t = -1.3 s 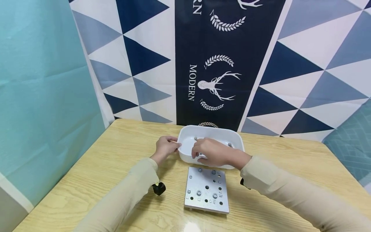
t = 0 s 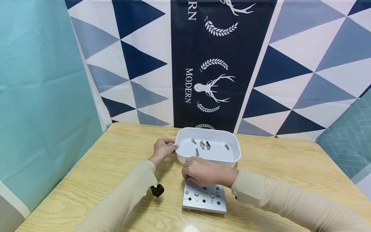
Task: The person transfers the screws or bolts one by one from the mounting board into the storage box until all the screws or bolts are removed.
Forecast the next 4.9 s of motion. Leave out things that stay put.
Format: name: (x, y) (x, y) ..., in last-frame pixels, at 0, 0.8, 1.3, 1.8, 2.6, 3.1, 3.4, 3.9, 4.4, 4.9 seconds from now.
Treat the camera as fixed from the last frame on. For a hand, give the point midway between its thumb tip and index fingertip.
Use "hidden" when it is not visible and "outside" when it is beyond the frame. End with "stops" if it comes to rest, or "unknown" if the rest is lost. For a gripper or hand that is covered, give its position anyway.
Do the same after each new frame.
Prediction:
small silver bolt: hidden (188, 178) (190, 170) (191, 163) (199, 145) (204, 135) (205, 133) (205, 133) (196, 149) (196, 149)
right hand: (193, 180) (191, 177) (192, 172) (197, 161) (205, 145) (210, 134) (211, 132) (210, 131) (210, 134) (206, 150)

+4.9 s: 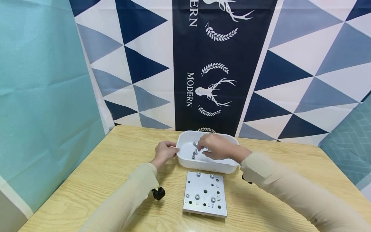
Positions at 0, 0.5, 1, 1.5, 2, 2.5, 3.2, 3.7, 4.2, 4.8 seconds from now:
small silver bolt: (187, 196) (187, 196) (187, 196) (187, 196) (187, 194) (187, 194) (187, 194) (187, 194) (187, 192) (195, 172)
right hand: (207, 153) (201, 168) (198, 180) (195, 190) (193, 194) (192, 195) (193, 195) (192, 194) (193, 189) (200, 170)

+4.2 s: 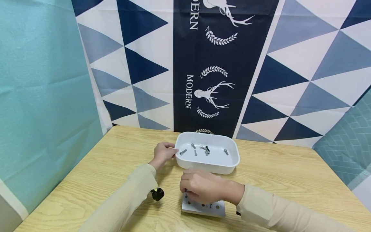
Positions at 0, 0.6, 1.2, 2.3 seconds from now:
small silver bolt: (186, 194) (193, 174) (205, 154) (210, 139)
right hand: (192, 191) (199, 172) (211, 153) (216, 137)

